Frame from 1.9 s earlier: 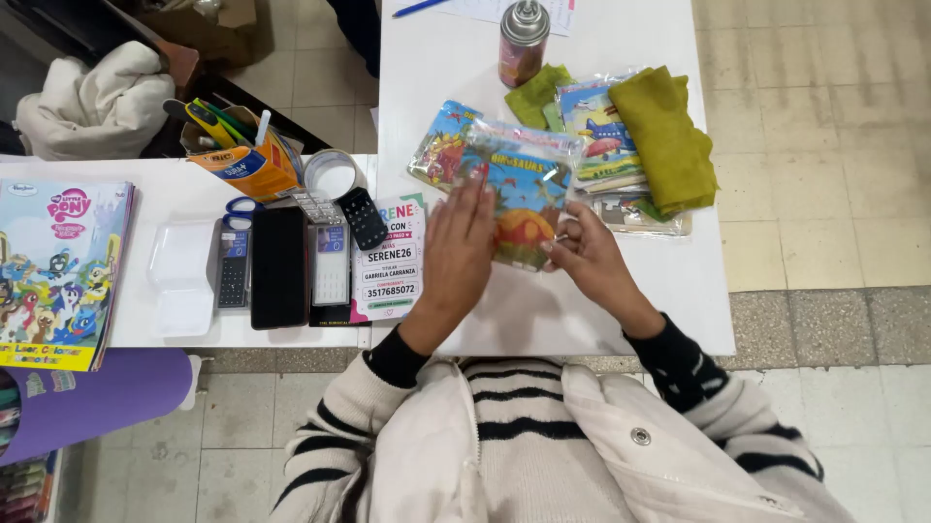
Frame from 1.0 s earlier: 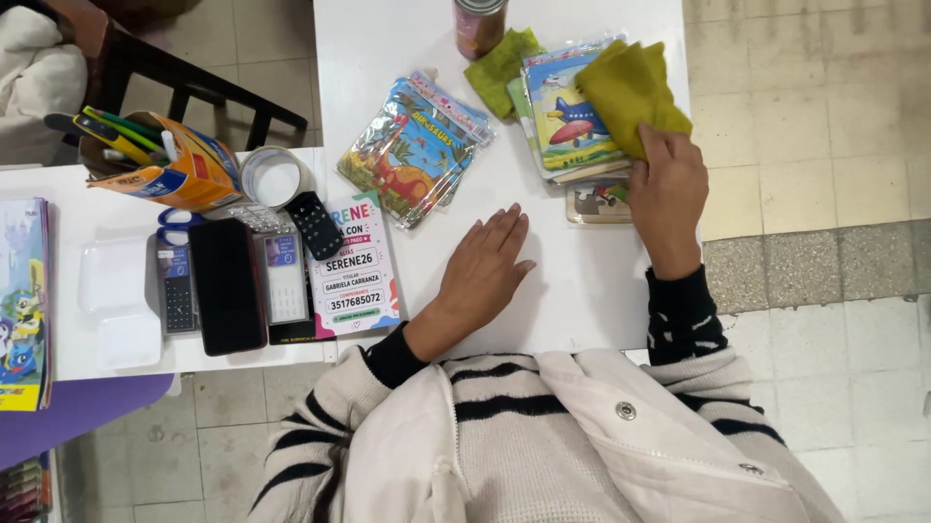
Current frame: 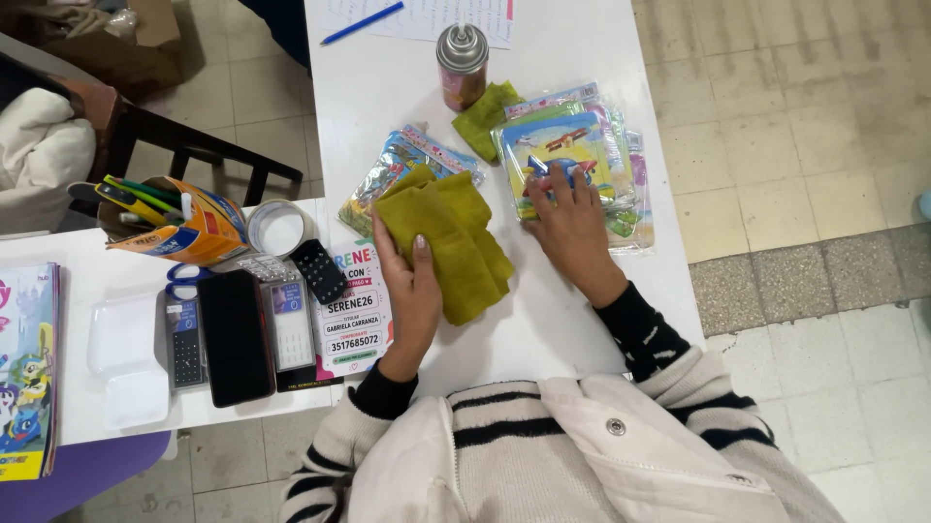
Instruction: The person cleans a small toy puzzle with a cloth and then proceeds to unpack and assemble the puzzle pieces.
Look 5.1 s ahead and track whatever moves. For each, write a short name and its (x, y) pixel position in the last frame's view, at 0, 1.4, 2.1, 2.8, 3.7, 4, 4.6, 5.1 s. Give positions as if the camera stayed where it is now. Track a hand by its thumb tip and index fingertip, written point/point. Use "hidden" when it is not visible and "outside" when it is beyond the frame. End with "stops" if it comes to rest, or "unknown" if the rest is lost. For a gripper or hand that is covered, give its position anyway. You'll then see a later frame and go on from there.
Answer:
large olive green cloth: (444, 244) (398, 199) (384, 193) stops
blue airplane puzzle: (560, 167) (460, 223) (423, 198) (410, 203) stops
green helicopter puzzle: (557, 116) (545, 154) (468, 203) (470, 207) (464, 210) stops
left hand: (421, 238)/(379, 206) (435, 244)/(438, 227) (438, 234)/(443, 217) (420, 226)/(436, 219) stops
right hand: (525, 226)/(533, 177) (523, 217)/(524, 176) (465, 278)/(462, 261) (525, 198)/(521, 181) (520, 201)/(518, 202) stops

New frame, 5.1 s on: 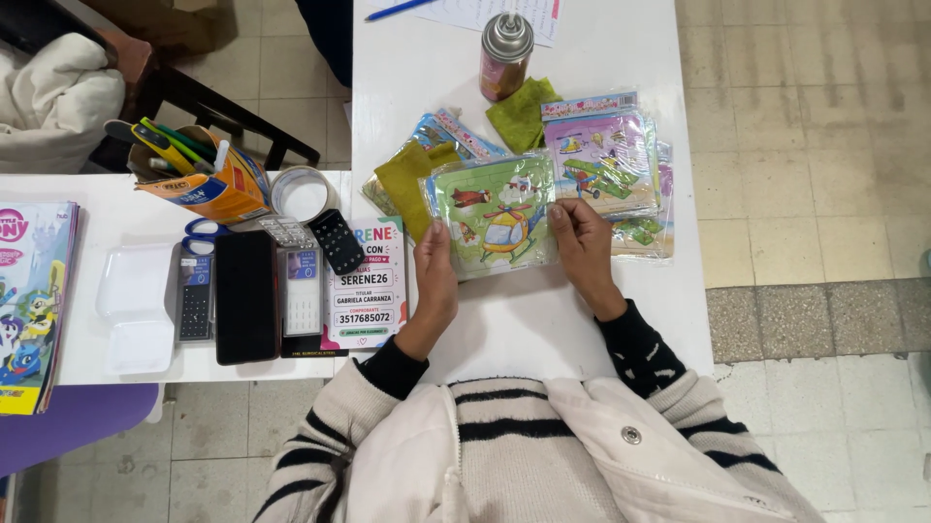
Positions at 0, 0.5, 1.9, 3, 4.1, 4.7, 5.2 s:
large olive green cloth: (413, 185) (406, 181) (412, 86) (493, 235) (526, 296) (633, 271) (554, 254)
blue airplane puzzle: (436, 200) (420, 268) (475, 214) (450, 266) stops
green helicopter puzzle: (495, 216) (484, 244) (490, 267) (497, 267) (480, 261) (484, 253) (497, 255)
left hand: (437, 226)/(459, 220) (430, 238)/(449, 241) (454, 257)/(430, 214) (493, 319)/(494, 265) (499, 325)/(477, 273) (452, 271)/(456, 242) (487, 331)/(485, 277)
right hand: (554, 209)/(549, 217) (559, 215)/(542, 227) (501, 197)/(494, 169) (505, 298)/(501, 270) (518, 333)/(529, 310) (616, 266)/(639, 260) (538, 266)/(557, 248)

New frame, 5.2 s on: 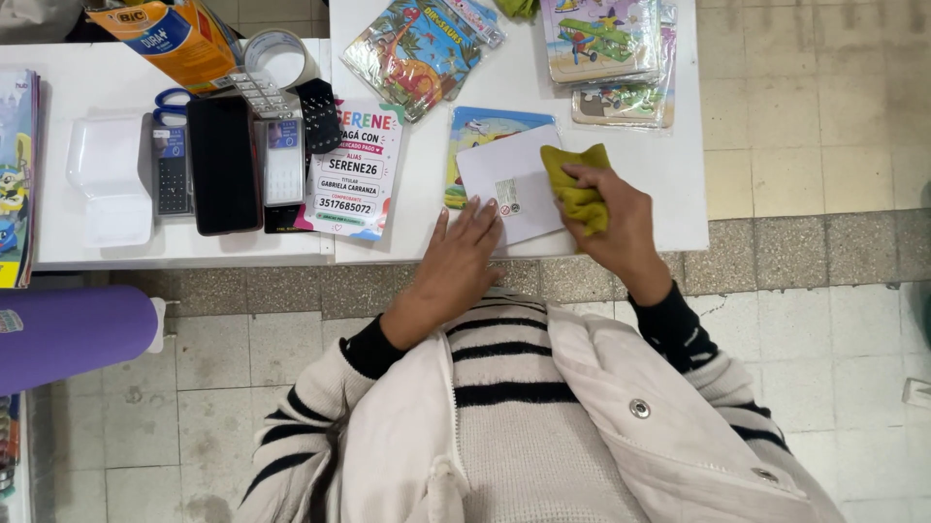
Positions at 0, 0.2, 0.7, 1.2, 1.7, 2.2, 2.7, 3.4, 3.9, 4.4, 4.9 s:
large olive green cloth: (579, 187) (521, 209) (560, 254) (567, 223) (525, 232) (638, 201) (566, 200) (529, 239) (618, 206) (664, 204) (599, 227)
blue airplane puzzle: (487, 138) (487, 138) (487, 138) (487, 138) (487, 138) (487, 138) (484, 191) (488, 200) (481, 173) (452, 103) (452, 103)
green helicopter puzzle: (516, 185) (515, 182) (512, 197) (526, 194) (518, 180) (596, 196) (610, 199) (610, 199) (610, 199) (610, 199) (614, 192)
left hand: (497, 278)/(496, 219) (491, 269)/(492, 229) (488, 260)/(493, 239) (472, 220)/(478, 214) (461, 215)/(468, 208) (569, 255)/(547, 194) (506, 284)/(489, 220) (479, 261)/(487, 230) (457, 223)/(470, 192) (493, 204)/(507, 174) (549, 275)/(557, 226)
right hand: (558, 205)/(580, 185) (510, 253)/(515, 219) (566, 300)/(553, 265) (562, 271)/(571, 236) (519, 286)/(528, 254) (618, 229)/(641, 208) (556, 234)/(567, 201) (516, 282)/(511, 225) (601, 235)/(622, 197) (645, 231)/(662, 190) (574, 274)/(583, 237)

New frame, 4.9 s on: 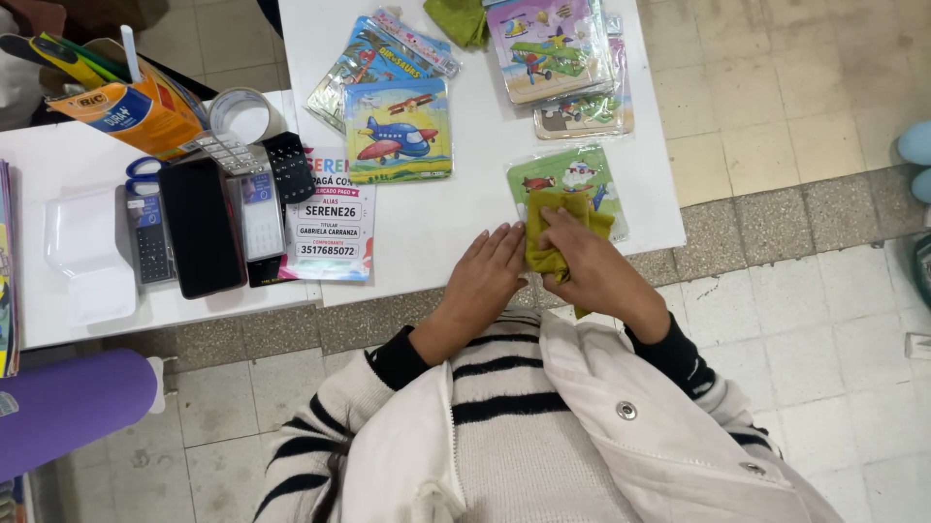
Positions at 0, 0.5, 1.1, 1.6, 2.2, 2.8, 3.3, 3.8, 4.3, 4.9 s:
large olive green cloth: (561, 234) (584, 223) (626, 185) (584, 173) (584, 173) (584, 173) (584, 173) (565, 176) (550, 131) (535, 60)
green helicopter puzzle: (567, 200) (577, 205) (542, 239) (473, 234) (476, 221) (478, 231) (473, 241) (448, 236) (432, 213) (446, 216)
left hand: (522, 286)/(523, 237) (542, 283)/(552, 256) (506, 295)/(512, 279) (396, 253)/(412, 219) (440, 248)/(454, 233) (442, 254)/(454, 241) (443, 257)/(454, 256) (407, 237)/(422, 250) (392, 219)/(411, 211) (424, 230)/(426, 204)
right hand: (545, 282)/(548, 246) (573, 265)/(574, 229) (552, 295)/(556, 213) (518, 263)/(477, 246) (521, 249)/(548, 190) (547, 219)/(540, 219) (539, 225)/(536, 226) (518, 228)/(522, 190) (532, 187)/(522, 170) (508, 145)/(510, 101)

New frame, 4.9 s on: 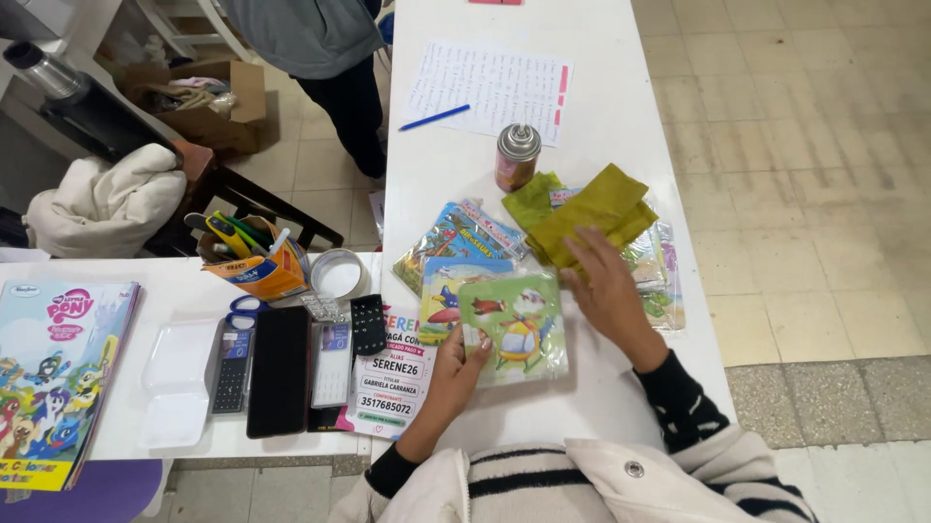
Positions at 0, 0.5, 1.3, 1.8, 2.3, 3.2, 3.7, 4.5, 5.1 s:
large olive green cloth: (594, 219) (560, 213) stops
green helicopter puzzle: (514, 330) (514, 330) (508, 335) (514, 352) (516, 367) (517, 336) (509, 340) (527, 331) (523, 336)
left hand: (489, 340)/(491, 318) (484, 327)/(485, 314) (481, 331)/(486, 326) (485, 354)/(491, 346) (491, 367)/(494, 364) (506, 359)/(509, 343) (502, 361)/(504, 335) (531, 361)/(534, 371) (517, 358)/(523, 347)
right hand: (565, 274)/(567, 240) (562, 303)/(563, 293) (565, 303)/(564, 292) (546, 318)/(542, 302) (551, 335)/(555, 325) (562, 363)/(573, 301) (554, 342)/(557, 319) (559, 339)/(558, 323) (560, 331)/(564, 326)

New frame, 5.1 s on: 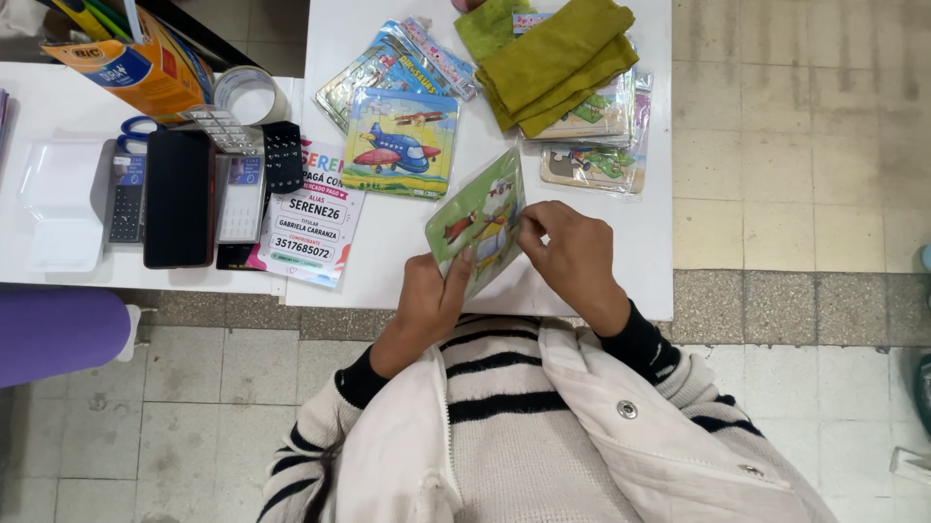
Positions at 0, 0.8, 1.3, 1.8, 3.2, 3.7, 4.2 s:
left hand: (468, 251)/(477, 239) (444, 223)/(420, 175) (504, 249)/(501, 206) (504, 250)/(500, 200) (510, 265)/(498, 204) (512, 258)/(494, 194) (514, 246)/(504, 193)
right hand: (522, 224)/(528, 220) (517, 238)/(520, 238) (513, 244)/(519, 243) (512, 253)/(521, 251) (532, 238)/(553, 256) (511, 214)/(529, 197) (517, 198)/(527, 201)

